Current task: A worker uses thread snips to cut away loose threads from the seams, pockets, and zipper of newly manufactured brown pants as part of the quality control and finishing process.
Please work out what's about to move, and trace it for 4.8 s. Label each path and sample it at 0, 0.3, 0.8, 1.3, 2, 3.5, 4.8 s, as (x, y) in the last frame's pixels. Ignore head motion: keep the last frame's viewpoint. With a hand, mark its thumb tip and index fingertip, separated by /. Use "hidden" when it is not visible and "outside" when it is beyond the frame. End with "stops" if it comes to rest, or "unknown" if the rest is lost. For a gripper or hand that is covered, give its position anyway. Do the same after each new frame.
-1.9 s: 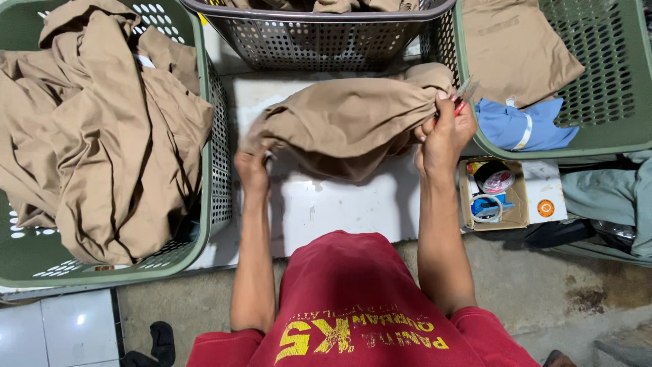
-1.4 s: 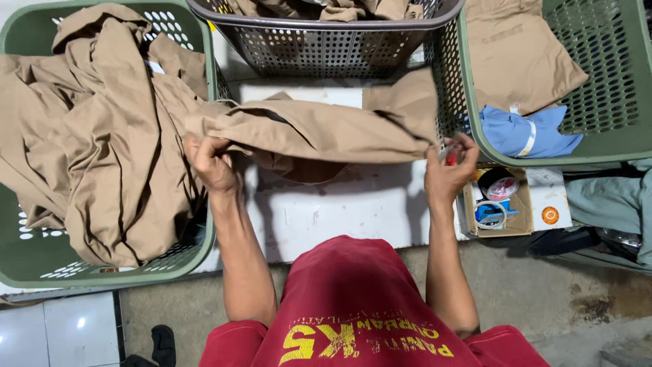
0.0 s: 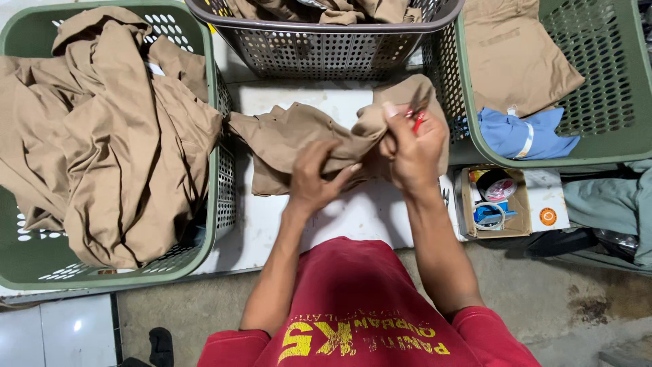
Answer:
brown pants: (331, 138) (331, 142) (330, 173) (337, 154) (309, 167) (310, 155) (308, 147)
red thread snips: (417, 115) (411, 110) (329, 158) (409, 107) (364, 164) (398, 141) (392, 143)
left hand: (357, 166)/(342, 143) (324, 157)/(311, 178) (337, 196)/(302, 207) (272, 125)/(275, 152) (190, 120)/(208, 142) (231, 113)/(231, 103) (221, 86)/(225, 97)
right hand: (388, 106)/(388, 117) (380, 108)/(388, 106) (330, 181)/(318, 170) (385, 132)/(393, 119) (354, 182)/(355, 172) (365, 157)/(371, 144) (361, 155)/(368, 146)

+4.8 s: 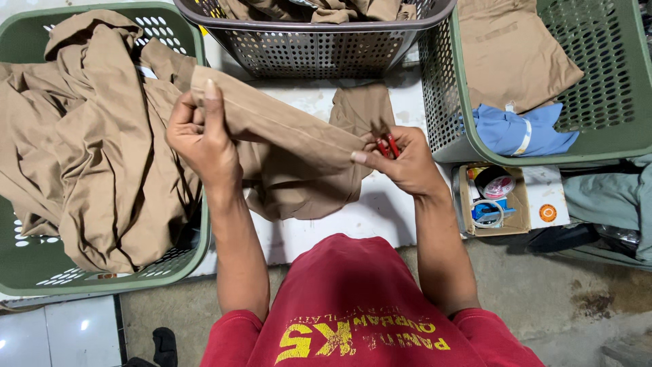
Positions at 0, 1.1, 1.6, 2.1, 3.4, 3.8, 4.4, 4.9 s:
brown pants: (301, 148) (304, 148) (305, 147) (314, 152) stops
red thread snips: (386, 143) hidden (415, 153) (370, 163) (345, 177) (332, 189) (308, 196) (322, 185)
left hand: (211, 88)/(215, 99) (243, 138)/(227, 147) (249, 138)/(232, 149) (271, 119)/(257, 120) (308, 163)/(286, 143) (302, 181)/(281, 152) (241, 167)/(251, 148) (273, 155)/(277, 135)
right hand: (355, 155)/(362, 146) (380, 141)/(387, 143) (382, 146)/(388, 143) (356, 170)/(353, 167) (316, 175)/(324, 169) (308, 182)/(310, 173) (295, 194)/(293, 185) (307, 184)/(304, 173)

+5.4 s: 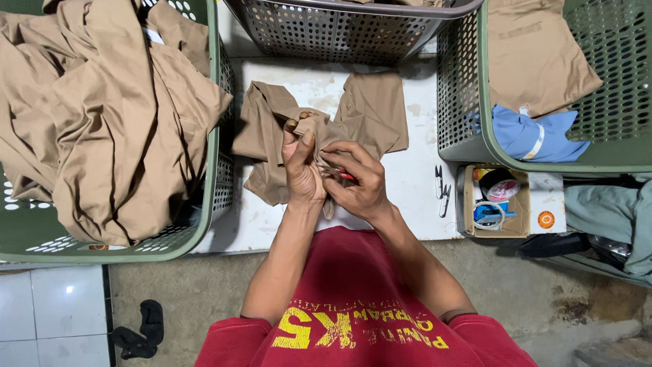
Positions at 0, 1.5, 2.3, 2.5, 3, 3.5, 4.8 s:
brown pants: (324, 133) (319, 143) (320, 143) (321, 142) (318, 139) (313, 142) (322, 139)
red thread snips: (340, 173) (382, 122) (385, 119) (372, 124) (389, 147) (376, 148) (393, 136)
left hand: (310, 132)/(296, 119) (282, 142)/(286, 162) (315, 157)/(312, 137) (333, 164)/(336, 140) (268, 101)/(277, 108) (253, 113)/(261, 123) (347, 179)/(351, 159)
right hand: (324, 170)/(321, 159) (359, 125)/(361, 124) (366, 118)/(368, 114) (351, 126)/(354, 120) (365, 154)/(369, 144) (349, 156)/(354, 151) (377, 149)/(374, 141)

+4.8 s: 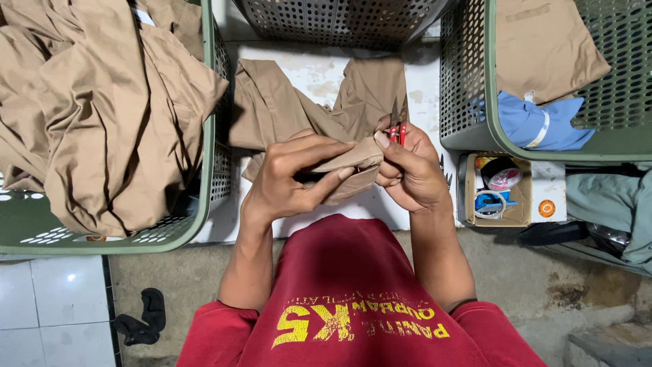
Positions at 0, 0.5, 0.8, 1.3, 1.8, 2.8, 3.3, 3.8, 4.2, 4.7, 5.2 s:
brown pants: (324, 127) (326, 128) (329, 124) (338, 124) (343, 119) (329, 143) (329, 137) (335, 135) (339, 130) (341, 134) (344, 128)
red thread snips: (397, 124) (409, 142) (384, 165) (411, 166) (423, 198) (381, 142) (365, 170) (391, 144) (393, 143) (404, 137) (384, 145)
left hand: (350, 169)/(354, 148) (336, 142)/(344, 147) (350, 138)/(358, 143) (338, 129)/(346, 133) (339, 126)/(347, 129) (320, 147)/(326, 153) (341, 149)/(320, 152) (339, 148)/(328, 150) (332, 139)/(315, 142) (322, 136)/(306, 137) (315, 110)/(300, 113)
right hand: (381, 138)/(378, 129) (365, 136)/(382, 122) (351, 145)/(354, 129) (378, 154)/(383, 159) (394, 207)/(398, 202) (364, 149)/(362, 160) (354, 153)/(354, 143) (365, 153)/(359, 159) (356, 151)/(370, 123) (379, 139)/(387, 154) (348, 144)/(377, 130)

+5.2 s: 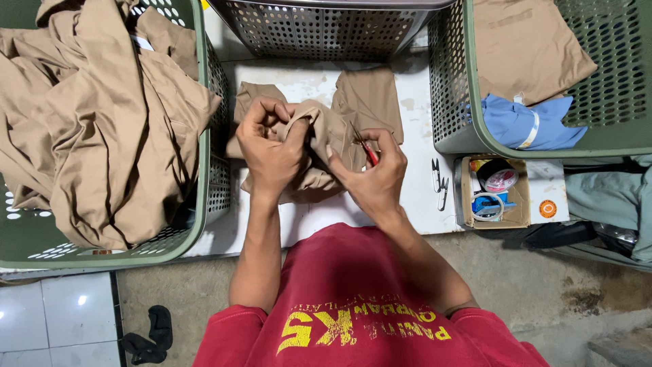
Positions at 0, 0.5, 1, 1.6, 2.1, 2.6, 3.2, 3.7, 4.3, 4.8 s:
brown pants: (326, 135) (320, 137) (315, 130) (310, 140) (318, 139) (314, 139) (227, 153) (219, 124) (281, 151) (332, 151)
red thread snips: (367, 149) (392, 131) (372, 133) (367, 159) (364, 170) (357, 187) (338, 138) (371, 127) (412, 123) (383, 121)
left hand: (297, 119)/(282, 123) (274, 101)/(258, 91) (263, 95)/(250, 84) (239, 142)/(237, 149) (288, 198)/(284, 189) (241, 161)/(231, 146) (110, 169)/(108, 139) outside (177, 162)/(173, 127) (320, 140)/(321, 133)
right hand: (333, 151)/(359, 135) (370, 152)/(356, 137) (341, 144)/(353, 127) (354, 155)/(358, 155) (351, 170)/(356, 171) (344, 191)/(347, 185) (313, 149)/(326, 135) (345, 117)/(353, 128) (378, 100)/(384, 107) (320, 127)/(323, 125)

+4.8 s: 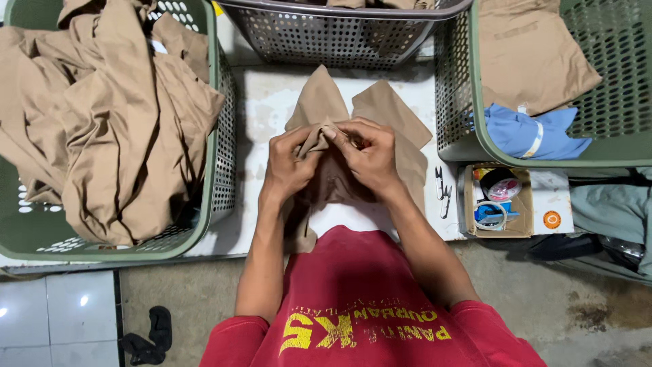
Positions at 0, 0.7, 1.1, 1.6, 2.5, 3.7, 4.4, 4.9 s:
brown pants: (336, 153) (334, 150) (326, 138) (315, 143) (304, 135) (317, 135) (294, 148) (297, 134)
red thread snips: (388, 125) (357, 122) (386, 123) (369, 144) (375, 169) (400, 170) (373, 145) (447, 155)
left hand: (325, 142)/(326, 135) (291, 127)/(290, 120) (277, 129)/(272, 99) (282, 118)/(288, 104) (223, 122)/(216, 97) (335, 147)/(343, 140) (229, 121)/(238, 107) (159, 145)/(158, 130)
right hand: (325, 129)/(328, 127) (342, 147)/(350, 135) (372, 106)/(366, 109) (348, 150)/(355, 134) (361, 158)/(374, 154) (384, 160)/(395, 144) (353, 160)/(353, 145) (445, 127)/(438, 122)

